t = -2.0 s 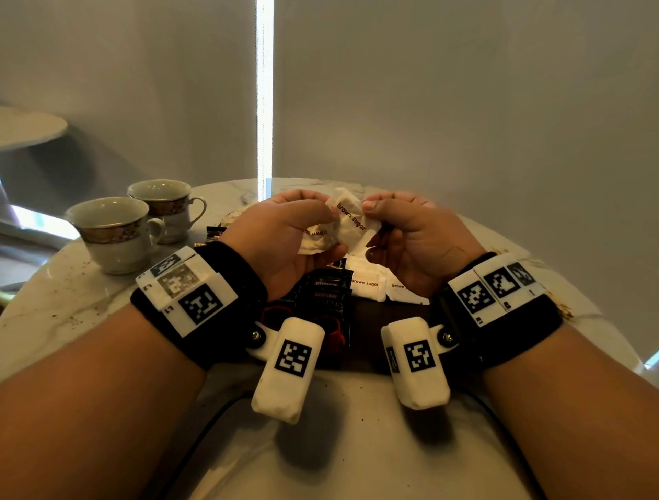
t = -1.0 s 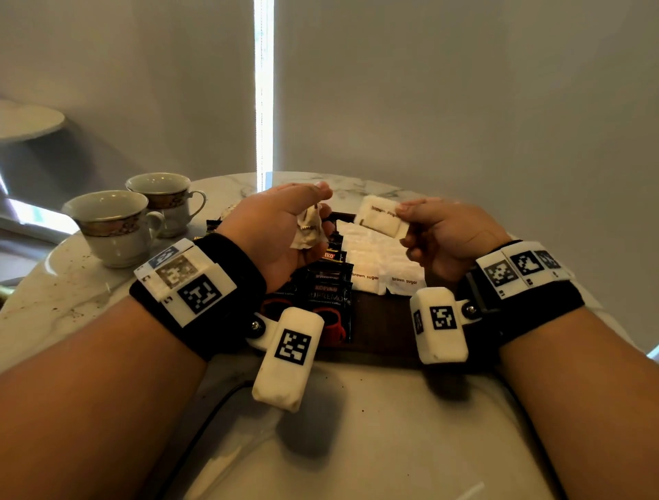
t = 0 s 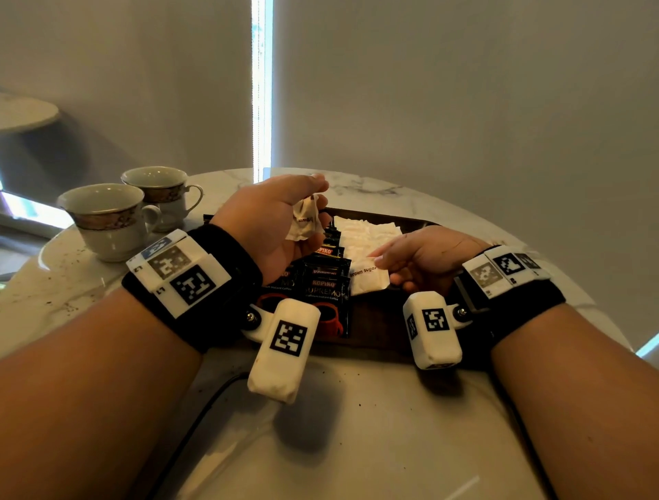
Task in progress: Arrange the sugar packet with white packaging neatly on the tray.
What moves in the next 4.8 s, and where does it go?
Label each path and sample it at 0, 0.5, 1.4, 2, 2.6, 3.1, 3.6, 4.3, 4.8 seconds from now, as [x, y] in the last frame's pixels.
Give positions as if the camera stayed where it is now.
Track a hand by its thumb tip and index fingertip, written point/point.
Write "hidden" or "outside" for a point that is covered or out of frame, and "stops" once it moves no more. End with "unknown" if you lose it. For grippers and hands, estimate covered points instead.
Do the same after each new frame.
white sugar packet: [303, 220] [302, 219] [323, 196] [342, 188] [347, 207] [344, 191] [343, 216] [415, 252] [410, 271]
left hand: [324, 178]/[329, 188] [320, 183]/[326, 188] [320, 192]/[319, 165] [318, 184]/[317, 181] [343, 189]/[340, 195] [324, 190]/[324, 182] [331, 183]/[328, 193] [260, 129]/[317, 177] [260, 132]/[314, 177]
right hand: [378, 265]/[370, 264] [384, 263]/[371, 262] [372, 197]/[371, 202] [357, 199]/[353, 189] [367, 192]/[360, 186] [358, 209]/[356, 199] [358, 201]/[361, 203] [425, 245]/[414, 247] [417, 261]/[409, 262]

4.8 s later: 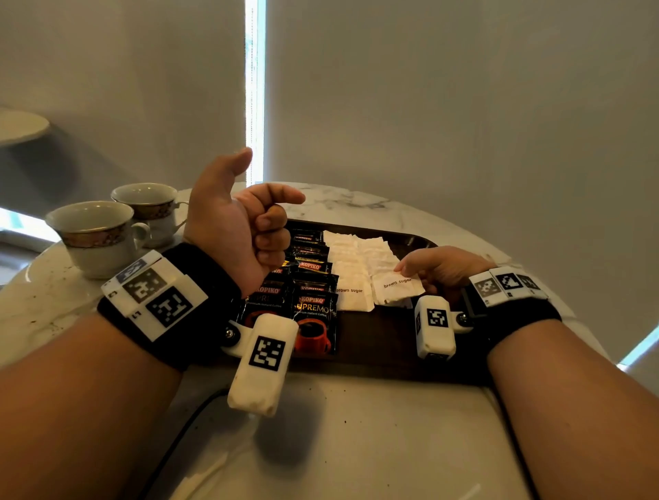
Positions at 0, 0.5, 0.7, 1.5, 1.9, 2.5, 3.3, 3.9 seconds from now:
white sugar packet: [396, 286] [394, 295] [393, 296] stops
left hand: [248, 155]/[300, 198] [251, 159]/[303, 201] [251, 158]/[302, 201] [255, 160]/[300, 198] [261, 165]/[305, 204] [257, 162]/[298, 199] stops
right hand: [404, 276]/[396, 277] [393, 283]/[391, 284] [392, 285]/[393, 282] [408, 213]/[400, 247] [410, 203]/[391, 238] [397, 199]/[396, 242] [379, 206]/[390, 254] [464, 210]/[463, 240]

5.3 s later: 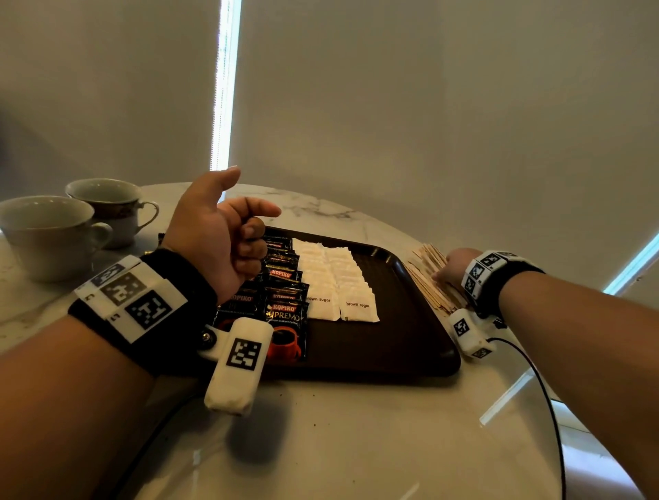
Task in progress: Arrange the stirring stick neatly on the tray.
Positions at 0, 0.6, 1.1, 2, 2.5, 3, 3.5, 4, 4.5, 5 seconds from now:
bundle of wooden stirring sticks: [437, 272] [440, 248] [325, 254] [257, 232] [262, 231] [271, 242] [261, 222] [231, 185] [281, 194] [302, 226]
single wooden stirring stick: hidden hidden [341, 333] [361, 327] [356, 331] [282, 242] hidden hidden hidden hidden
left hand: [237, 171]/[277, 211] [248, 175]/[278, 207] [318, 214]/[312, 227] [259, 187]/[260, 205] [264, 192]/[266, 200] [280, 188]/[282, 213] [276, 189]/[276, 202] [254, 162]/[252, 168] [314, 208]/[315, 211] [327, 249]/[317, 249]
right hand: [429, 277]/[450, 279] [426, 244]/[435, 249] [309, 244]/[300, 247] [354, 319]/[355, 316] [357, 321]/[359, 320] [286, 219]/[285, 227] [272, 283]/[272, 270] [350, 197]/[300, 252] [381, 186]/[280, 213] [368, 181]/[331, 208]

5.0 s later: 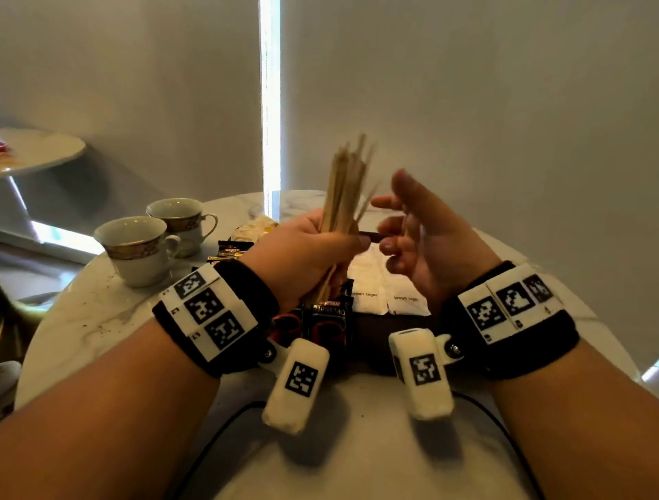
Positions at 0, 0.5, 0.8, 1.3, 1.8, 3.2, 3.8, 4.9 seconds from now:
bundle of wooden stirring sticks: [338, 222] [359, 242] [362, 249] [362, 261] [313, 197] [369, 244] [367, 263] [302, 197]
left hand: [364, 242]/[355, 243] [373, 268]/[373, 263] [377, 277]/[377, 266] [392, 283]/[389, 271] [345, 196]/[339, 200] [389, 276]/[388, 262] [381, 292]/[381, 265] [337, 167]/[327, 186]
right hand: [396, 169]/[367, 202] [346, 208]/[349, 220] [520, 122]/[448, 133] [370, 195]/[352, 198] [420, 171]/[371, 214] [349, 197]/[334, 220] [450, 173]/[356, 154] [405, 172]/[313, 229]

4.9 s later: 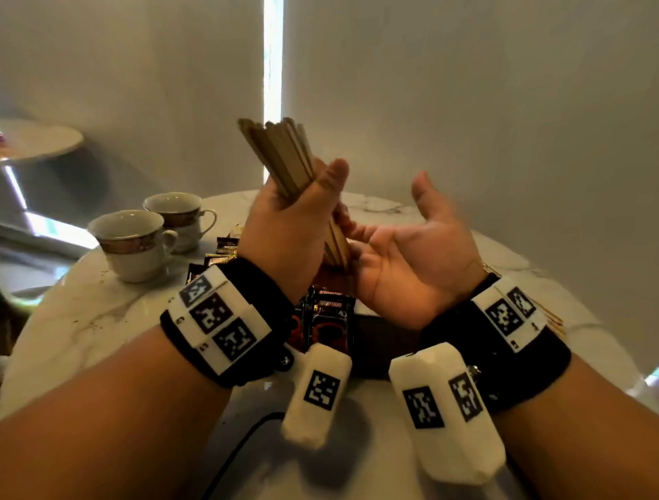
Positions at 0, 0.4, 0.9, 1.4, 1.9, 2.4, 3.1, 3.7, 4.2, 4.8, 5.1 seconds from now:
bundle of wooden stirring sticks: [306, 193] [318, 195] [371, 248] [366, 254] [374, 268] [368, 268] [318, 191] [354, 245] [367, 255] [375, 275] [348, 228]
left hand: [344, 162]/[333, 181] [360, 192]/[347, 212] [394, 278]/[396, 262] [386, 272]/[394, 251] [396, 293]/[400, 270] [393, 292]/[396, 276] [356, 176]/[347, 193] [400, 265]/[385, 257] [403, 281]/[393, 268] [407, 303]/[397, 283] [393, 237]/[376, 232]
right hand: [414, 169]/[316, 227] [423, 167]/[321, 222] [347, 204]/[335, 224] [452, 120]/[395, 153] [503, 175]/[368, 142] [348, 203]/[344, 196] [427, 163]/[318, 228] [389, 176]/[379, 188] [353, 190]/[375, 220] [481, 198]/[331, 157] [486, 136]/[386, 173]

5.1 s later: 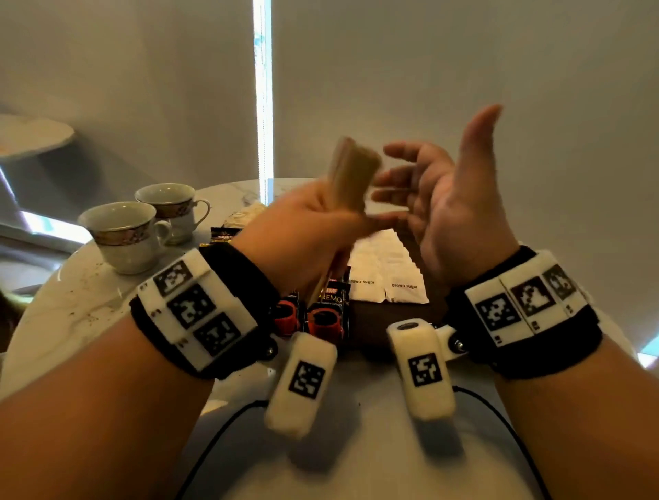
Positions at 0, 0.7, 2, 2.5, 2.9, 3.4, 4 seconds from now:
bundle of wooden stirring sticks: [339, 211] [298, 182] [330, 238] [325, 237] [310, 241] [322, 223] [324, 235]
left hand: [384, 219]/[367, 214] [333, 156]/[316, 172] [306, 149]/[325, 184] [283, 113]/[307, 160] [253, 110]/[272, 157] [271, 101]/[291, 152] [281, 126]/[292, 168]
right hand: [475, 113]/[377, 155] [409, 147]/[309, 213] [319, 288]/[327, 276] [314, 286]/[326, 277] [307, 238]/[294, 272] [379, 194]/[300, 241] [309, 243]/[310, 245]

